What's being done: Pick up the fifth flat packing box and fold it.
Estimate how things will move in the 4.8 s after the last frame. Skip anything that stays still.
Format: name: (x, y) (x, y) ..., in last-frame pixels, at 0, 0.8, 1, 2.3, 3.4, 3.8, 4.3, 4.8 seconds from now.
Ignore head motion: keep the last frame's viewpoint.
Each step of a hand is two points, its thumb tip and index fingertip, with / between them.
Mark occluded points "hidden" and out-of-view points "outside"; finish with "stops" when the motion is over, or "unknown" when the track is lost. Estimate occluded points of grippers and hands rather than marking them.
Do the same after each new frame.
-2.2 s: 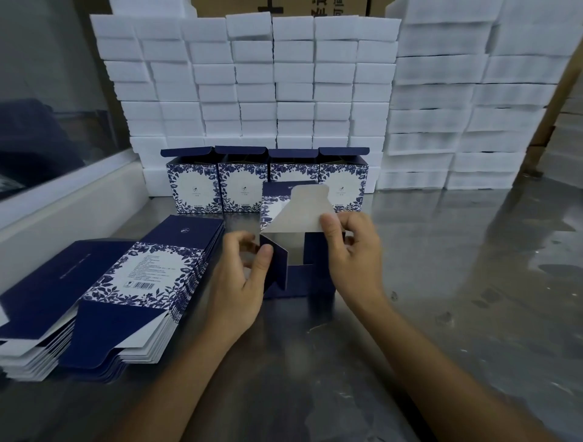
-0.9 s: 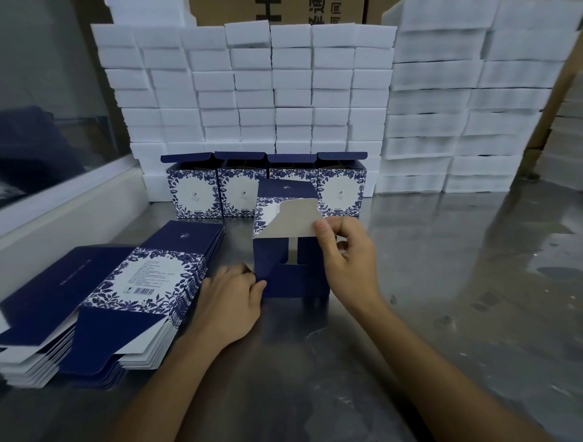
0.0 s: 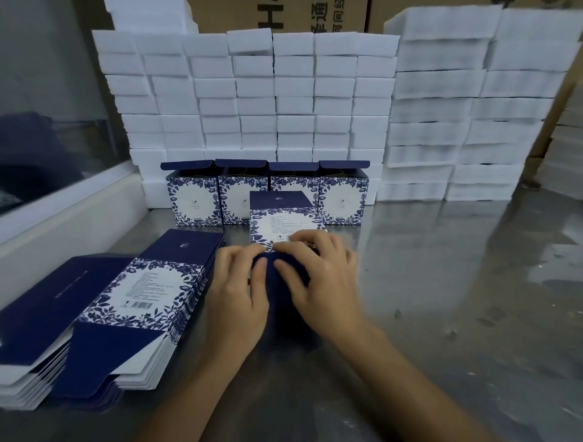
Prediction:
navy floral packing box: (286, 251) (283, 253) (287, 253) (275, 257) (283, 249) (298, 256) (294, 249) (298, 247)
left hand: (258, 259)/(259, 247) (286, 283)/(259, 244) (287, 292)/(258, 245) (272, 274)/(240, 259) (274, 278)/(240, 246) (293, 308)/(235, 232) (296, 312)/(240, 235) (287, 315)/(252, 228)
right hand: (281, 257)/(278, 246) (298, 250)/(299, 240) (311, 250)/(313, 239) (286, 272)/(315, 266) (323, 265)/(315, 249) (345, 233)/(312, 242) (334, 233)/(320, 238) (339, 245)/(336, 274)

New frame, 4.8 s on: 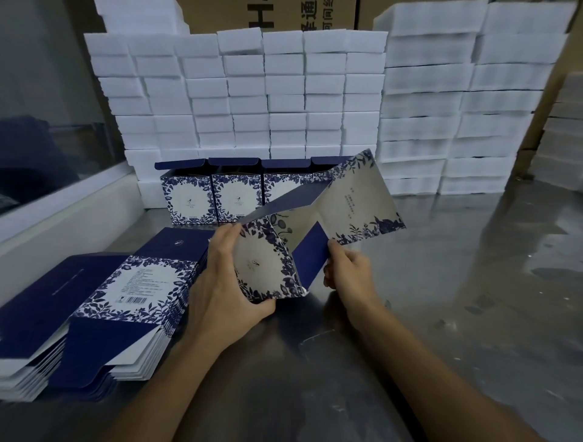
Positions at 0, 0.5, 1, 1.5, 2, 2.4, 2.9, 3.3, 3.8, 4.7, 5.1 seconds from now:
navy floral packing box: (290, 242) (285, 242) (275, 240) (278, 245) (289, 244) (284, 252) (280, 250) (280, 247) (284, 264) (277, 258) (290, 256)
left hand: (280, 307)/(243, 222) (280, 297)/(233, 223) (280, 294)/(220, 223) (285, 291)/(247, 227) (250, 247)/(247, 268) (233, 264)/(230, 288) (255, 264)/(254, 300) (269, 269)/(262, 301) (236, 253)/(254, 253) (241, 256)/(228, 234) (245, 252)/(220, 222)
right hand: (331, 239)/(328, 267) (304, 244)/(309, 285) (296, 242)/(287, 261) (321, 218)/(309, 224) (335, 217)/(335, 224) (311, 231)/(320, 224) (305, 227)/(319, 220) (309, 226)/(323, 219) (334, 220)/(334, 238) (323, 233)/(331, 227) (334, 215)/(340, 207)

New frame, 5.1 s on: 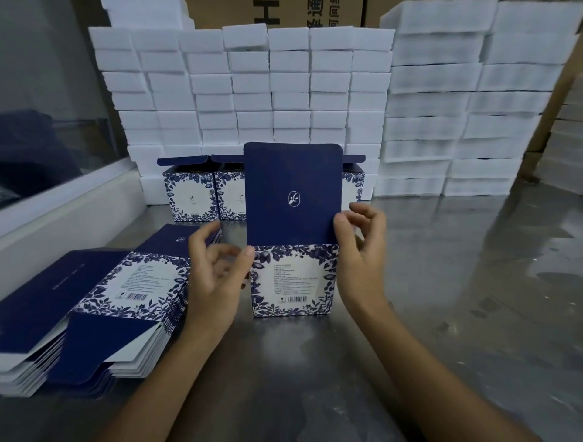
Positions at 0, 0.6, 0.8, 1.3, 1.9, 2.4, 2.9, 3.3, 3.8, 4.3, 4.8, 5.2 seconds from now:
navy floral packing box: (293, 255) (296, 245) (294, 246) (293, 247) (295, 245) (297, 244) (288, 259) (289, 261) (289, 259) (287, 259) (291, 257) (301, 240)
left hand: (249, 250)/(223, 219) (269, 259)/(262, 226) (266, 253)/(260, 219) (262, 237)/(265, 227) (279, 267)/(262, 217) (299, 270)/(266, 223) (250, 243)/(231, 222) (260, 242)/(244, 202) (266, 247)/(270, 230) (256, 244)/(264, 234) (262, 245)/(266, 229) (281, 256)/(276, 217)
right hand: (339, 215)/(345, 206) (281, 249)/(277, 230) (275, 241)/(273, 231) (299, 231)/(300, 230) (348, 234)/(334, 221) (298, 257)/(308, 232) (291, 257)/(333, 211) (291, 246)/(333, 195) (289, 242)/(294, 232) (295, 238)/(297, 235) (325, 233)/(322, 230) (285, 260)/(281, 227)

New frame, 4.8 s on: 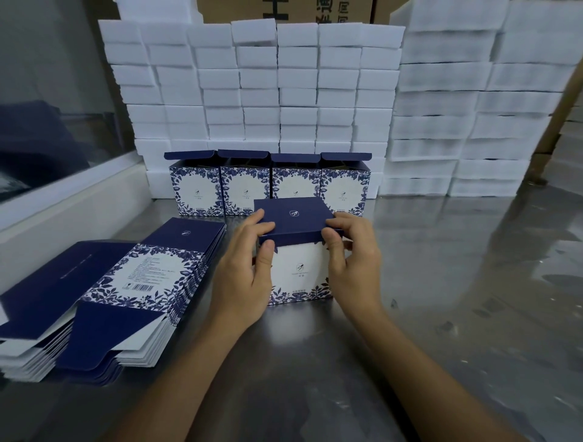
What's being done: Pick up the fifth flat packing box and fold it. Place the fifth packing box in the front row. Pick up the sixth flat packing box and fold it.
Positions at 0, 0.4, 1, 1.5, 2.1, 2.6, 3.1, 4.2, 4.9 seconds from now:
navy floral packing box: (295, 252) (306, 234) (402, 223) (395, 196) (389, 189) stops
navy floral packing box: (127, 273) (127, 273) (127, 273) (127, 273) (127, 273) (127, 273) (129, 278) (203, 235) (303, 256)
left hand: (267, 239)/(271, 223) (285, 250)/(280, 211) (268, 275)/(264, 266) (270, 271)/(265, 260) (269, 268)/(264, 258) (269, 271)/(261, 265) (207, 266)/(165, 250) (254, 262)/(279, 234) (202, 224)/(231, 222)
right hand: (329, 228)/(327, 225) (289, 254)/(285, 221) (371, 215)/(385, 203) (374, 197)/(385, 178) (335, 233)/(341, 233) (328, 258)/(332, 251) (336, 264)/(334, 267) (312, 237)/(299, 249) (375, 241)/(365, 244)

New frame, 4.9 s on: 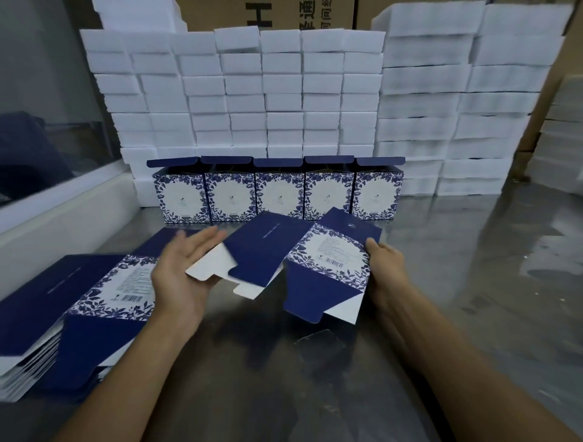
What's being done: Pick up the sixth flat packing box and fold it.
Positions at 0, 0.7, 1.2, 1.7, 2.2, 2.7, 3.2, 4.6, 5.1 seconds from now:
navy floral packing box: (290, 260) (288, 238) (284, 241) (284, 245) (275, 245) (281, 246) (272, 243) (274, 227) (271, 222)
left hand: (187, 231)/(217, 228) (256, 250)/(261, 222) (228, 233)/(245, 221) (224, 247)/(234, 244) (254, 251)/(251, 229) (224, 240)/(235, 245) (207, 237)/(219, 237) (228, 241)/(231, 239) (239, 245)/(243, 259)
right hand: (363, 242)/(354, 246) (320, 215)/(299, 219) (339, 222)/(309, 229) (357, 226)/(337, 225) (317, 230)/(298, 224) (344, 234)/(344, 232) (316, 275)/(300, 238) (328, 250)/(308, 233) (306, 241)/(312, 242)

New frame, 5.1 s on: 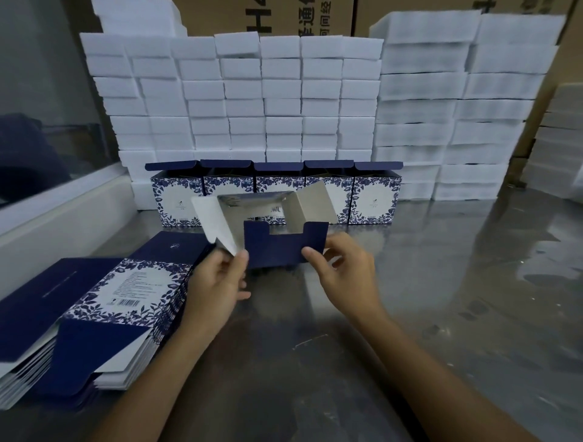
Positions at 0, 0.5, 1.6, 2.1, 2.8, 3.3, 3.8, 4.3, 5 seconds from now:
navy floral packing box: (271, 228) (273, 233) (277, 239) (275, 238) (267, 246) (275, 249) (267, 247) (268, 245) (278, 253)
left hand: (239, 250)/(243, 264) (246, 258)/(239, 296) (267, 285)/(261, 314) (258, 289)/(249, 304) (252, 256)/(244, 226) (259, 247)/(249, 242) (254, 247)/(243, 239) (259, 250)/(244, 239) (243, 247)/(235, 270)
right hand: (306, 247)/(312, 247) (301, 251)/(329, 240) (309, 254)/(313, 282) (319, 253)/(320, 282) (313, 240)/(304, 231) (315, 242)/(319, 252) (307, 261)/(310, 270) (300, 273)/(308, 274) (303, 236)/(315, 254)

